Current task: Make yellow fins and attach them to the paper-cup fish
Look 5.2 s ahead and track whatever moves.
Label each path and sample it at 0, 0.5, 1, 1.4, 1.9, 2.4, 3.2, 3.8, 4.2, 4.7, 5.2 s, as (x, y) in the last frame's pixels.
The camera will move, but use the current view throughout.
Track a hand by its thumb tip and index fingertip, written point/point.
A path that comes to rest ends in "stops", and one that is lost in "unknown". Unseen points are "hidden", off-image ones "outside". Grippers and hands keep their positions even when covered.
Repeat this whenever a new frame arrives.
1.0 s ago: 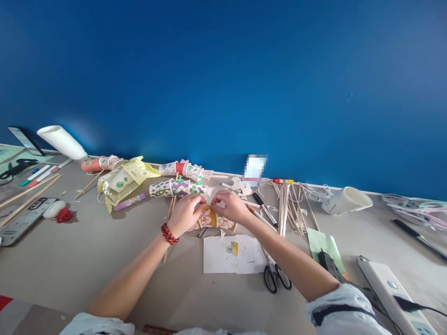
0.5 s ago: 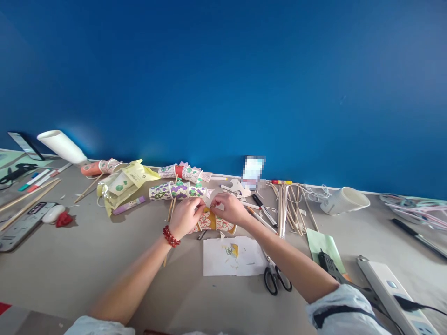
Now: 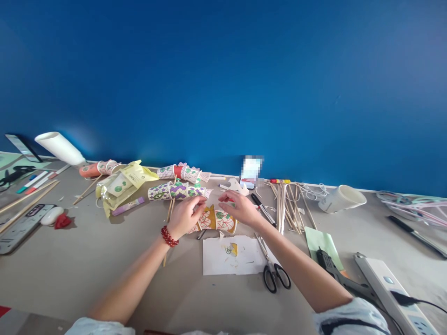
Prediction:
small yellow paper fin: (234, 248) (234, 248) (240, 251) (245, 254) (251, 257) (297, 288) hidden hidden hidden hidden hidden
black hot glue gun: (328, 264) (328, 264) (328, 264) (328, 264) (336, 274) (336, 275) (354, 270) (380, 256) (366, 203) (382, 210) (349, 226)
left hand: (204, 205)/(207, 201) (208, 220)/(214, 216) (236, 259)/(235, 252) (240, 255)/(237, 257) (245, 255)/(246, 261) (287, 278)/(293, 284) (318, 296)/(320, 298) (320, 307)/(323, 309) (316, 296)/(321, 300) (319, 292)/(324, 295) (317, 290)/(323, 294)
right hand: (221, 204)/(220, 203) (246, 234)/(246, 235) (247, 254)/(246, 255) (250, 256)/(248, 258) (351, 284)/(341, 267) (349, 288)/(334, 271) (356, 282)/(351, 265) (356, 254)/(360, 250) (352, 205)/(366, 198) (369, 214)/(384, 199) (346, 232)/(354, 210)

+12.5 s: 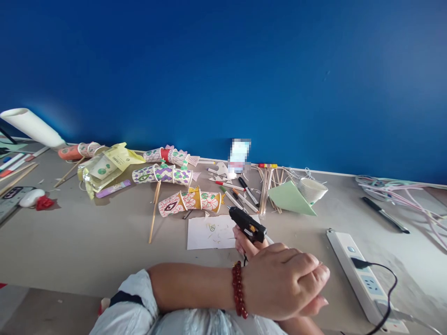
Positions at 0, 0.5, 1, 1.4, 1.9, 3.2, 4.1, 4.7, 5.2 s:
small yellow paper fin: hidden hidden hidden (215, 224) (223, 228) stops
black hot glue gun: hidden hidden hidden (257, 236) (256, 241) (250, 242) stops
left hand: (326, 303)/(324, 274) (340, 318)/(326, 271) (252, 265)/(265, 258) (216, 218)/(214, 218) (221, 223)/(218, 225) (218, 223)/(217, 223) stops

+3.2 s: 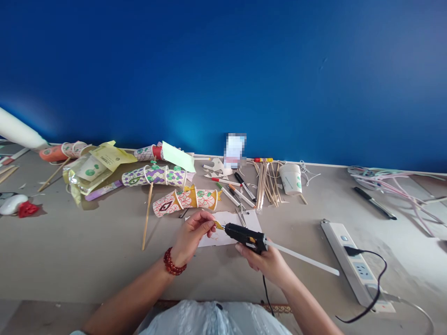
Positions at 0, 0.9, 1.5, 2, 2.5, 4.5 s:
small yellow paper fin: (219, 225) (218, 224) (217, 224) (216, 224) (215, 224) (276, 227)
black hot glue gun: (247, 238) (247, 238) (248, 239) (247, 240) (272, 231) hidden
light green paper sheet: (178, 157) (178, 157) (178, 157) (178, 157) (178, 157) (305, 234)
left hand: (214, 221)/(213, 221) (213, 220)/(212, 221) (212, 219)/(211, 220) (211, 219)/(211, 220) (211, 219)/(210, 219) (275, 222)/(276, 223)
right hand: (237, 244)/(236, 246) (236, 244)/(238, 248) (237, 244)/(238, 245) (237, 245)/(238, 247) (272, 240)/(269, 230) unknown

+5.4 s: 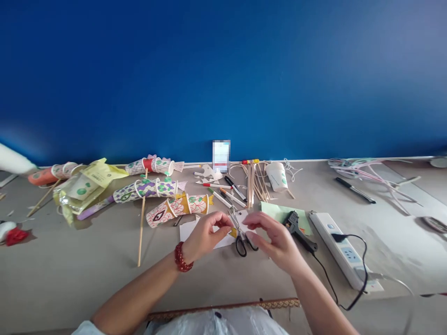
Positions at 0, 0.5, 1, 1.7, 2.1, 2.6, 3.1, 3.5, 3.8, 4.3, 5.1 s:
yellow and pink paper-cup fish: (178, 207) (178, 207) (178, 207) (186, 205) (186, 205) (186, 205) (186, 206) (186, 206) (187, 206) (188, 207) (189, 199)
small yellow paper fin: (233, 232) (211, 228) (202, 192) (203, 193) (202, 193) (202, 193) (202, 194) (202, 194) (203, 194) (204, 194) (207, 195)
left hand: (231, 227)/(231, 228) (196, 217)/(199, 212) (199, 203)/(201, 185) (198, 204)/(202, 186) (197, 204)/(201, 187) (197, 203)/(201, 188) (197, 203)/(202, 193) (197, 204)/(202, 195) (198, 204)/(202, 196) (197, 204)/(203, 194) (202, 202)/(206, 192)
right hand: (252, 232)/(247, 227) (219, 226)/(212, 224) (204, 190)/(205, 191) (205, 191)/(205, 192) (205, 192)/(204, 192) (205, 192)/(204, 193) (206, 193)/(204, 193) (206, 194)/(204, 194) (206, 194)/(205, 192) (204, 196)/(206, 192) (206, 199)/(208, 188)

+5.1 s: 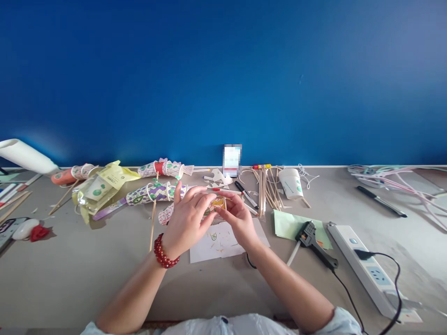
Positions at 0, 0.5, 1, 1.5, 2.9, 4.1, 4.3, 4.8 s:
yellow and pink paper-cup fish: (201, 207) (206, 202) (208, 202) (208, 202) (206, 203) (213, 204) (214, 202) (215, 197)
small yellow paper fin: (218, 202) (228, 200) (229, 199) (229, 199) (230, 189) hidden hidden (237, 187)
left hand: (214, 209)/(218, 200) (222, 200)/(225, 202) (223, 200)/(225, 203) (223, 199)/(226, 202) (192, 218)/(189, 192) (201, 213)/(204, 190) (203, 212)/(204, 189) (208, 211)/(205, 189)
right hand: (218, 207)/(219, 195) (224, 207)/(226, 189) (226, 208)/(227, 189) (226, 208)/(227, 189) (231, 196)/(232, 182) (225, 212)/(236, 176) (226, 211)/(238, 173) (236, 211)/(234, 201)

